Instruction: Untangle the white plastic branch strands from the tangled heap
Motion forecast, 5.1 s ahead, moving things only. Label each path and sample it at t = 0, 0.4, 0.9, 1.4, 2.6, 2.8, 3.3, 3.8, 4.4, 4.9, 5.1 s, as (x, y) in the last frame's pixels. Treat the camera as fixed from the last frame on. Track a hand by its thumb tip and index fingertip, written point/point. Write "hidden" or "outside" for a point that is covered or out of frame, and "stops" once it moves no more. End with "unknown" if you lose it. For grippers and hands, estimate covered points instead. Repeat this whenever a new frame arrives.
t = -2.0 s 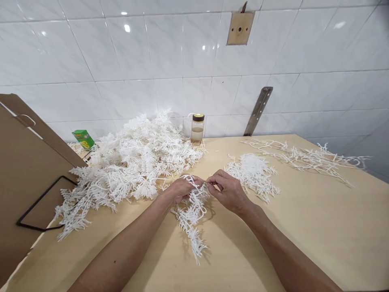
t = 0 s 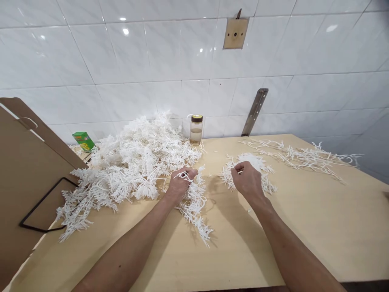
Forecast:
white plastic branch strand: (194, 204) (196, 208) (196, 211) (198, 209) (195, 210) (195, 212) (187, 202) (189, 208) (192, 209) stops
left hand: (198, 171)/(194, 180) (201, 172)/(198, 181) (203, 173)/(199, 180) (205, 182)/(202, 181) (199, 179)/(196, 182) (196, 180)/(196, 181) (193, 169)/(190, 176) (201, 172)/(198, 179) (204, 175)/(200, 180) (205, 178)/(198, 183) (205, 179)/(199, 183)
right hand: (234, 171)/(236, 170) (205, 181)/(202, 179) (205, 184)/(206, 187) (205, 178)/(207, 178) (205, 185)/(200, 184) (206, 186)/(201, 188) (225, 173)/(223, 172) (203, 182)/(201, 179) (201, 182)/(204, 186) (201, 184)/(205, 187) (202, 185)/(204, 188)

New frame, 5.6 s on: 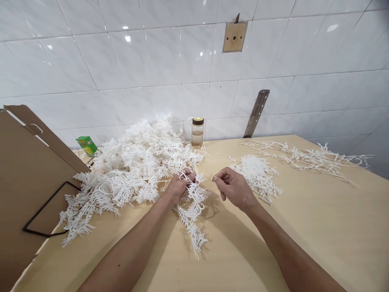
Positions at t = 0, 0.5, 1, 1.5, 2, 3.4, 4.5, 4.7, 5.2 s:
white plastic branch strand: (192, 209) (196, 213) (196, 219) stops
left hand: (197, 175)/(192, 178) (203, 181)/(199, 182) (209, 188)/(204, 188) (207, 182)/(206, 186) (209, 182)/(204, 187) (206, 187)/(203, 191) (205, 185)/(203, 189) (206, 187)/(204, 191) (205, 184)/(202, 188)
right hand: (214, 179)/(218, 182) (228, 170)/(228, 171) (212, 179)/(213, 183) (214, 180)/(213, 179) (214, 181)/(213, 180) (214, 182)/(211, 184) (212, 184)/(210, 185) (215, 182)/(212, 184) (210, 180)/(208, 182)

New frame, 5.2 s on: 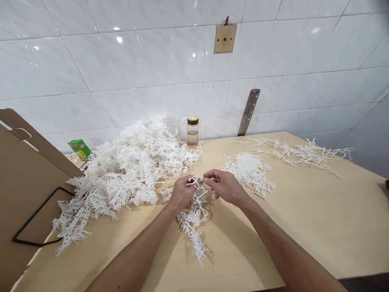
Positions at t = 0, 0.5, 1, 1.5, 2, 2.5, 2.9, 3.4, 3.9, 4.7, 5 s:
left hand: (202, 182)/(199, 186) (200, 183)/(200, 184) (200, 183)/(200, 187) (202, 181)/(199, 186) (201, 181)/(200, 183) (199, 184)/(201, 185) (200, 178)/(199, 182) (200, 180)/(200, 181) (197, 184)/(201, 183) (197, 175)/(196, 177) (198, 177)/(198, 178)
right hand: (206, 178)/(205, 180) (209, 182)/(203, 185) (208, 185)/(204, 189) (229, 170)/(228, 167) (204, 182)/(205, 187) (206, 184)/(205, 186) (224, 172)/(224, 168) (203, 182)/(202, 186) (206, 183)/(204, 186) (221, 170)/(220, 170) (203, 182)/(203, 186)

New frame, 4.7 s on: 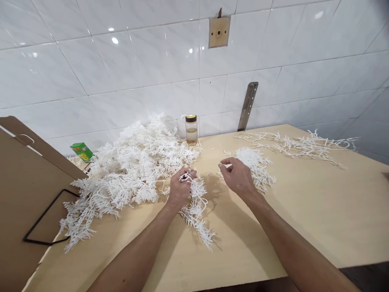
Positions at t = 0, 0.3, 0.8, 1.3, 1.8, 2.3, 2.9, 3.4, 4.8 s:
white plastic branch strand: (196, 208) (196, 209) (198, 210) (196, 213) (206, 208) (209, 201) (211, 200) (220, 204) (206, 198)
left hand: (196, 172)/(195, 174) (197, 175)/(197, 176) (197, 176)/(199, 178) (199, 183)/(197, 181) (206, 179)/(206, 174) (208, 181)/(205, 174) (194, 177)/(191, 171) (188, 179)/(194, 177) (208, 183)/(200, 181)
right hand: (220, 166)/(219, 167) (202, 179)/(202, 183) (212, 178)/(211, 181) (199, 182)/(197, 174) (215, 162)/(216, 167) (214, 161)/(215, 167) (212, 162)/(215, 167) (210, 164)/(212, 168) (201, 183)/(204, 179)

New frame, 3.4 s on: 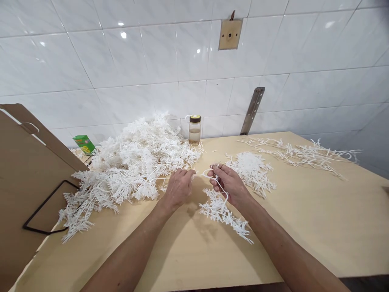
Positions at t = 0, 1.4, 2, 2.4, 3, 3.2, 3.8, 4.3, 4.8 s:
white plastic branch strand: (219, 205) (206, 199) (205, 198) (207, 195) (205, 191) (201, 189) stops
left hand: (189, 178)/(195, 177) (209, 184)/(200, 182) (205, 179)/(202, 186) (209, 184)/(203, 189) (204, 182)/(199, 185) (202, 179)/(197, 183) (204, 179)/(199, 184) (202, 178)/(197, 185) (207, 185)/(197, 189)
right hand: (212, 166)/(214, 169) (202, 184)/(205, 179) (203, 181)/(202, 178) (207, 177)/(208, 176) (213, 170)/(214, 175) (204, 180)/(202, 178) (202, 179)/(205, 180) (202, 182)/(206, 188) (208, 184)/(209, 188)

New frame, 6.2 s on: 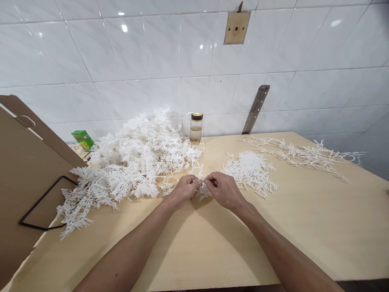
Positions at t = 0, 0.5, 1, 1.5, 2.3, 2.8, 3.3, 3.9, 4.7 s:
left hand: (205, 182)/(196, 187) (205, 179)/(197, 185) (203, 178)/(198, 185) (202, 177)/(197, 184) (199, 173)/(194, 182) (205, 179)/(201, 187) (204, 179)/(196, 184) (201, 176)/(197, 183) (195, 166)/(195, 175)
right hand: (208, 180)/(207, 184) (211, 176)/(209, 178) (203, 181)/(205, 186) (202, 183)/(204, 188) (240, 168)/(240, 169) (205, 176)/(205, 177) (209, 179)/(208, 182) (201, 184)/(203, 190) (233, 167)/(233, 169)

